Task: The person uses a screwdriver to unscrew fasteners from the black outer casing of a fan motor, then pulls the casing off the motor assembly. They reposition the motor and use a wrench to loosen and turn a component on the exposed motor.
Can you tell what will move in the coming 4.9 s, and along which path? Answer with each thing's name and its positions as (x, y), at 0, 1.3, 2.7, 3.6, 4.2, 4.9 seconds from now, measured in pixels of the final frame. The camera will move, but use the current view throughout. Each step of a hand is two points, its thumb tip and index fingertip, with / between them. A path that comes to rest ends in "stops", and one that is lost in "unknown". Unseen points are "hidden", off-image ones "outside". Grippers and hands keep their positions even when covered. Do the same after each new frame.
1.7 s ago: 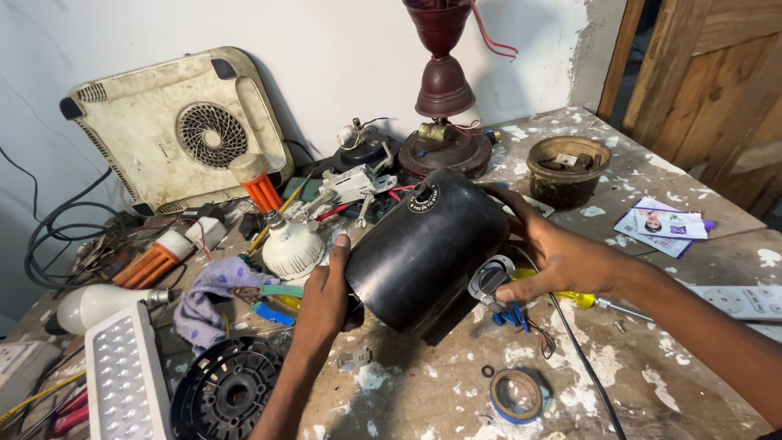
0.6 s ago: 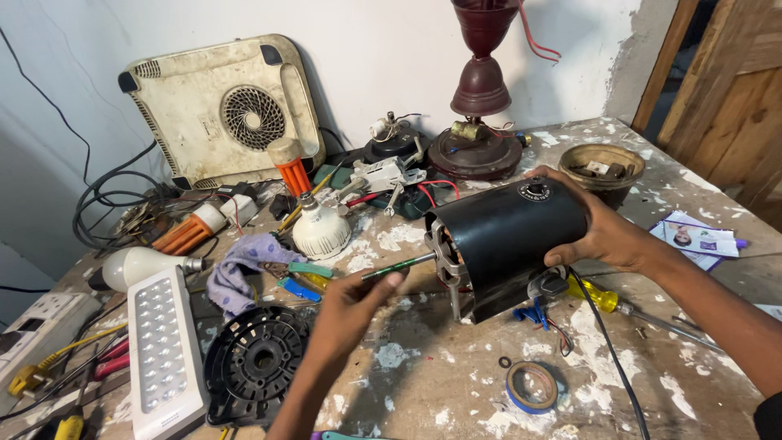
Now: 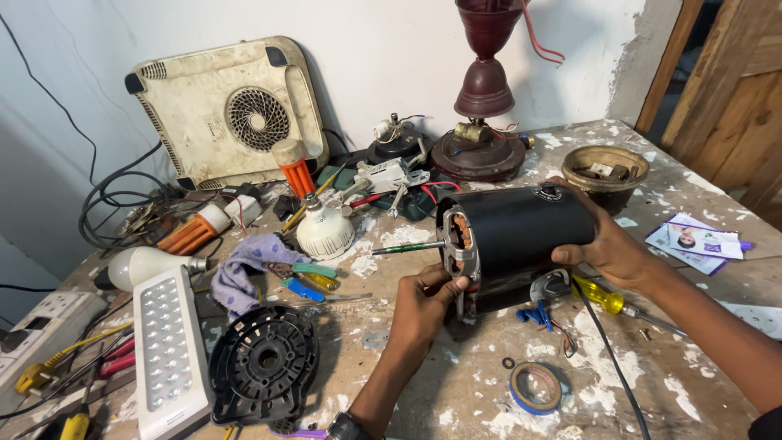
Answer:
fan motor with black casing: (513, 244) (453, 246) (420, 291) (395, 262) (401, 274) (442, 278)
left hand: (467, 279)/(470, 274) (448, 288)/(408, 207) (402, 296)/(368, 247) (394, 258)/(336, 238) (413, 293)/(347, 257) (454, 317)/(413, 278)
right hand: (552, 258)/(546, 185) (487, 222)/(450, 228) (458, 381)/(477, 285) (467, 321)/(463, 308) (473, 335)/(443, 283) (525, 330)/(515, 325)

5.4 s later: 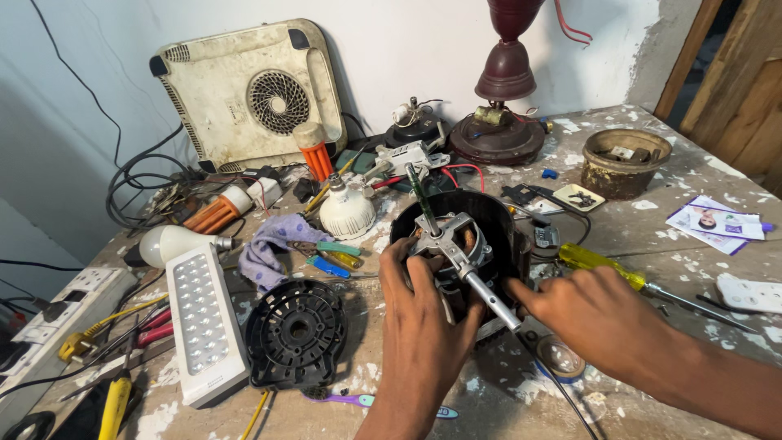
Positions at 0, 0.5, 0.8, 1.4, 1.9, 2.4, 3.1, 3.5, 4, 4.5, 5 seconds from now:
fan motor with black casing: (458, 257) (461, 263) (464, 261) (460, 263) (467, 279) (462, 245) (463, 242) (472, 243) (474, 246) stops
left hand: (479, 298)/(434, 260) (473, 323)/(433, 265) (478, 339)/(386, 230) (463, 341)/(396, 226) (461, 352)/(440, 256) (457, 320)/(406, 207) (462, 307)/(409, 203) (465, 310)/(415, 207) (469, 313)/(420, 209) (472, 318)/(413, 212) (474, 321)/(419, 213)
right hand: (569, 306)/(524, 280) (528, 316)/(525, 235) (508, 326)/(496, 244) (529, 311)/(515, 236) (529, 314)/(504, 251) (527, 301)/(522, 177) (452, 213)/(444, 215) (474, 197)/(468, 204) (438, 194)/(457, 229) (484, 142)/(482, 195) (508, 119)/(507, 192)

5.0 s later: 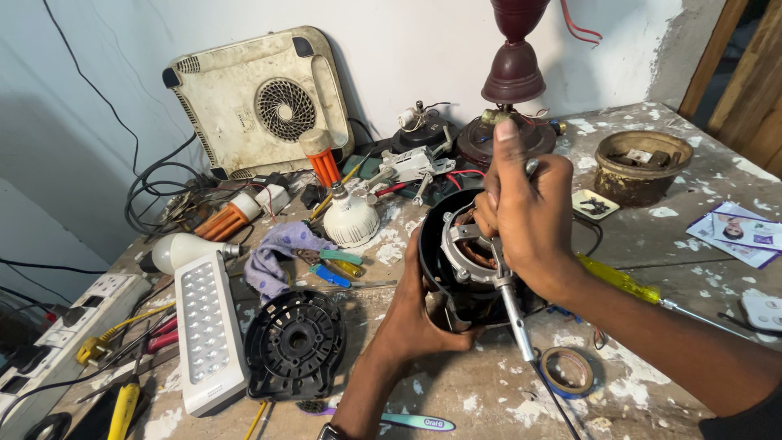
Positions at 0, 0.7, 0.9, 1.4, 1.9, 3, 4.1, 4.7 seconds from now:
left hand: (480, 332)/(423, 220) (501, 357)/(501, 334) (534, 359)/(508, 299) (522, 350)/(486, 291) (520, 356)/(501, 318) (499, 310)/(501, 307) (487, 335)/(482, 299) (481, 342)/(483, 313)
right hand: (508, 126)/(510, 201) (489, 126)/(481, 192) (481, 130)/(472, 196) (478, 97)/(468, 172) (469, 99)/(460, 166) (490, 86)/(480, 136) (483, 98)/(482, 165) (474, 106)/(482, 170)

